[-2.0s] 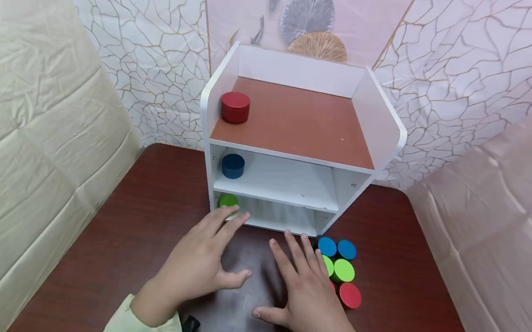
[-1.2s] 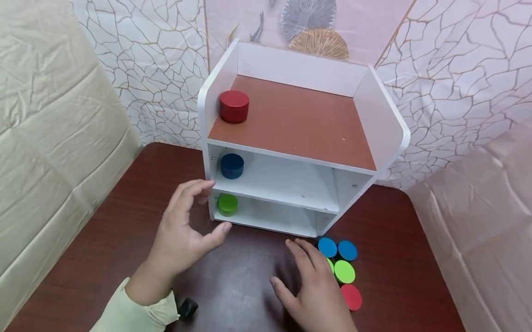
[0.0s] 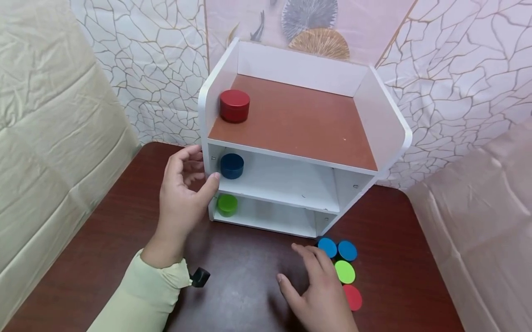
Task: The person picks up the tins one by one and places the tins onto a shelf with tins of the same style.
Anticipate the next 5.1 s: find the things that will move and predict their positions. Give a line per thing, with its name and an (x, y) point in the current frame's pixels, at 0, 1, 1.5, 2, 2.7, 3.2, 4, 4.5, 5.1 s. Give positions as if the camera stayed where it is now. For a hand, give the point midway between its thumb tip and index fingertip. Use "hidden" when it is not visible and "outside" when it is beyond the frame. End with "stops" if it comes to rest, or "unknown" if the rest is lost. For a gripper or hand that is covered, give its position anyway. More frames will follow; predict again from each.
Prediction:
right hand: (291, 260) (309, 274) (330, 273) (347, 280) (350, 294) stops

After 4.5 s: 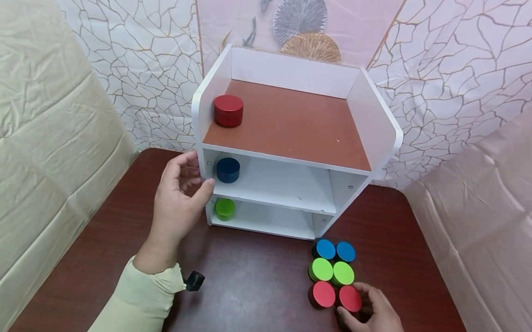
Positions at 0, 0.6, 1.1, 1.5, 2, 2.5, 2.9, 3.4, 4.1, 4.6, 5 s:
round red tin: (349, 299) (350, 299) (354, 298) (353, 294) (348, 287) (344, 276) (344, 262) (339, 246) (332, 209) (321, 177) (307, 143)
right hand: (348, 295) (350, 296) (353, 293) (352, 288) (348, 280) (345, 270) (346, 258) (342, 243) (337, 207) (326, 174) (310, 139)

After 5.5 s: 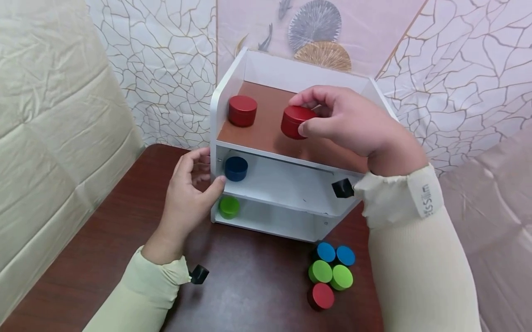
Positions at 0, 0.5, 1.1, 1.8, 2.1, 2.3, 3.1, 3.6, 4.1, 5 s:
right hand: (301, 119) (294, 122) (294, 125) (291, 123) (300, 122) (308, 126) (335, 168) (337, 209) (338, 234) (338, 283)

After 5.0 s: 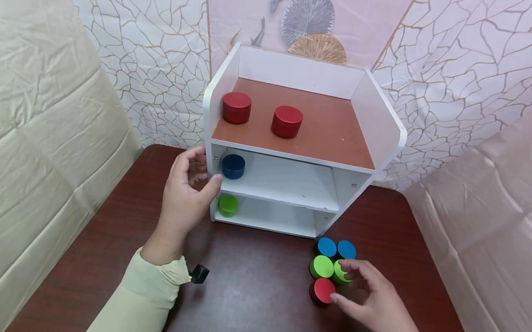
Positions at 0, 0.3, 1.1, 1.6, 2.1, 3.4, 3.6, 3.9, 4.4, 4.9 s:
round red tin: (322, 291) (322, 291) (322, 291) (324, 292) (324, 292) (319, 301) (318, 301) (315, 299) (309, 300) (307, 293)
right hand: (338, 278) (338, 288) (331, 291) (327, 291) (327, 290) (322, 298) (321, 299) (317, 296) (312, 295) (312, 288)

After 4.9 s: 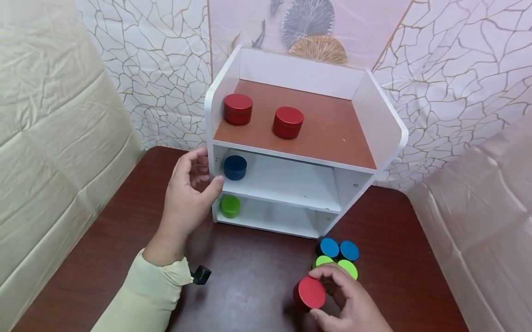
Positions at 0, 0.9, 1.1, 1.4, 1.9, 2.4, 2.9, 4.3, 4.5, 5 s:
round red tin: (309, 293) (328, 261) (332, 252) (340, 236) (353, 195) (355, 153) (357, 121) (334, 120) (334, 123) (331, 129)
right hand: (315, 289) (332, 259) (338, 250) (346, 233) (358, 192) (359, 148) (361, 117) (338, 116) (338, 119) (336, 124)

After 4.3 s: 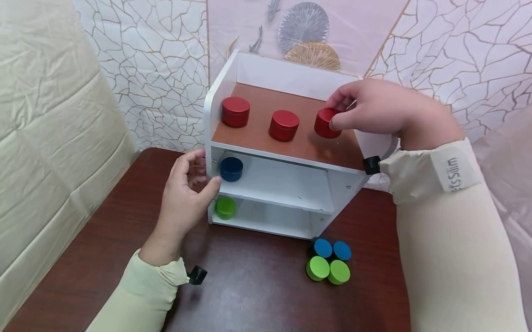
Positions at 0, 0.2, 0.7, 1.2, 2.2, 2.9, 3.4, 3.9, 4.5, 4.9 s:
right hand: (332, 119) (332, 122) (331, 127) (331, 129) (334, 109) (359, 102) (371, 129) (371, 165) (376, 195) (370, 205)

